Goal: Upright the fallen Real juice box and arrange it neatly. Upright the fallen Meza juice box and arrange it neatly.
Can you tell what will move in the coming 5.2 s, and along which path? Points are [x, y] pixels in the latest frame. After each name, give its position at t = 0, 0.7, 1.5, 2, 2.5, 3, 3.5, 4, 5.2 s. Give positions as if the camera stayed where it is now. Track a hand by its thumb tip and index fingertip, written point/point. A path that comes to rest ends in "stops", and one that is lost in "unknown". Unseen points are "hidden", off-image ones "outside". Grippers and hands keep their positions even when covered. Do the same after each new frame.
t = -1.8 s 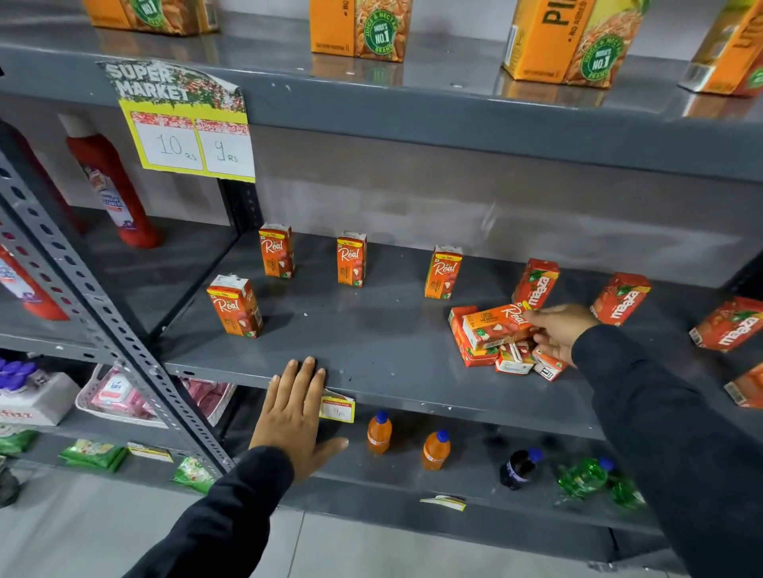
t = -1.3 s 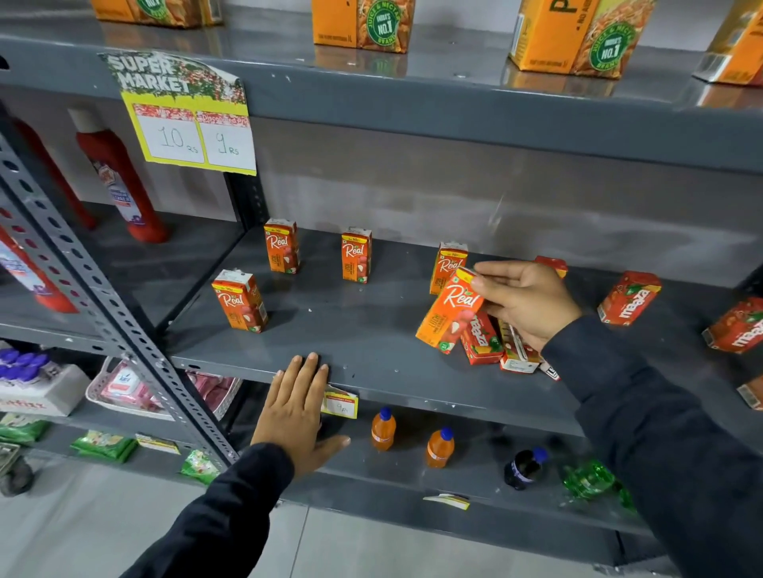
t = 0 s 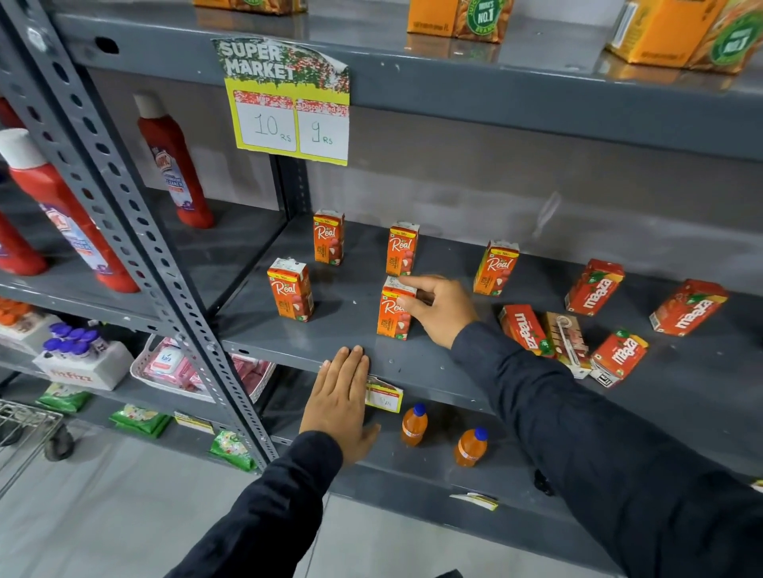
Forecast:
orange Real juice box: [568, 343] [568, 343] [568, 343] [572, 346] [603, 363] [577, 385] [539, 350] [497, 330] [499, 329]
red Maaza juice box: [525, 330] [525, 330] [525, 330] [525, 330] [525, 330] [525, 330] [525, 330] [525, 330] [602, 353]
left hand: [374, 433]/[359, 364] [375, 432]/[358, 366] [384, 415]/[362, 353] stops
right hand: [401, 300]/[400, 276] [556, 309]/[563, 300] [563, 318]/[583, 319] [553, 307]/[572, 326] [593, 375]/[603, 349] [583, 405]/[581, 399] [524, 382]/[533, 353] [498, 350]/[505, 340] [630, 371]/[598, 367]

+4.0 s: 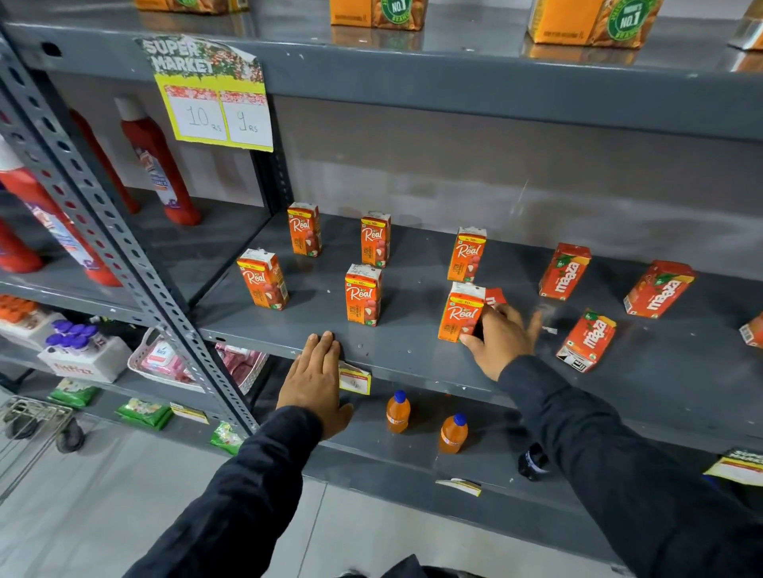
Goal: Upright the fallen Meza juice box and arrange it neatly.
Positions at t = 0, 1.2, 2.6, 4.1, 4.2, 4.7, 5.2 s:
red Maaza juice box: [495, 298] [550, 330] [710, 354] stops
red Maaza juice box: [587, 341] [587, 341] [587, 341] [598, 343] [601, 350] [603, 335] [576, 335]
left hand: [354, 399]/[331, 337] [356, 402]/[331, 338] [394, 419]/[370, 347] [397, 419]/[383, 348] stops
right hand: [464, 334]/[473, 324] [574, 347]/[551, 346] [713, 355]/[718, 330] [610, 344]/[599, 342] [604, 358]/[591, 351] [588, 350]/[592, 335] [561, 359]/[570, 339]

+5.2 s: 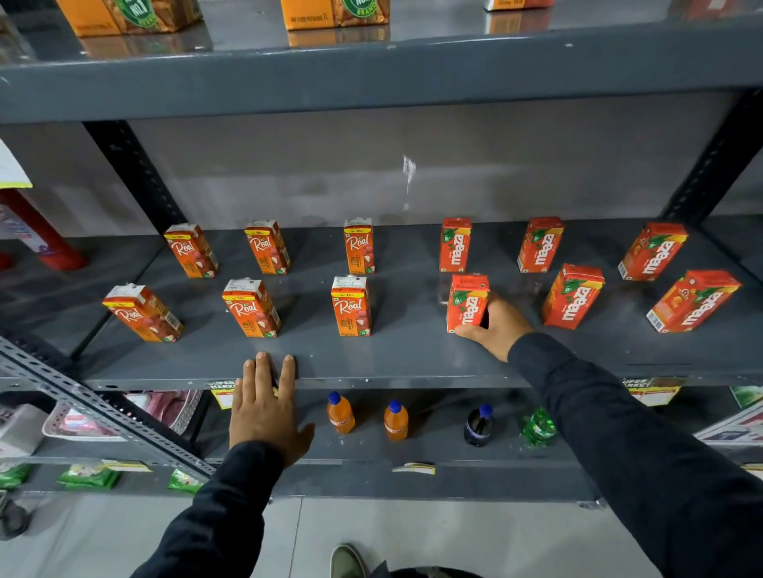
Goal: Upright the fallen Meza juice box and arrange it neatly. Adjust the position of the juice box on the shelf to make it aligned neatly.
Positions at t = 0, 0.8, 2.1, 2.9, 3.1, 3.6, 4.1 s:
left hand: [315, 425]/[285, 359] [313, 434]/[285, 365] [317, 433]/[283, 363] [323, 426]/[286, 358] [319, 427]/[287, 359] [290, 429]/[271, 373] [270, 427]/[269, 372]
right hand: [455, 331]/[464, 308] [550, 320]/[590, 311] [538, 327]/[587, 311] [452, 326]/[485, 325] [450, 327]/[485, 328] [337, 340]/[380, 322] [325, 330]/[374, 316]

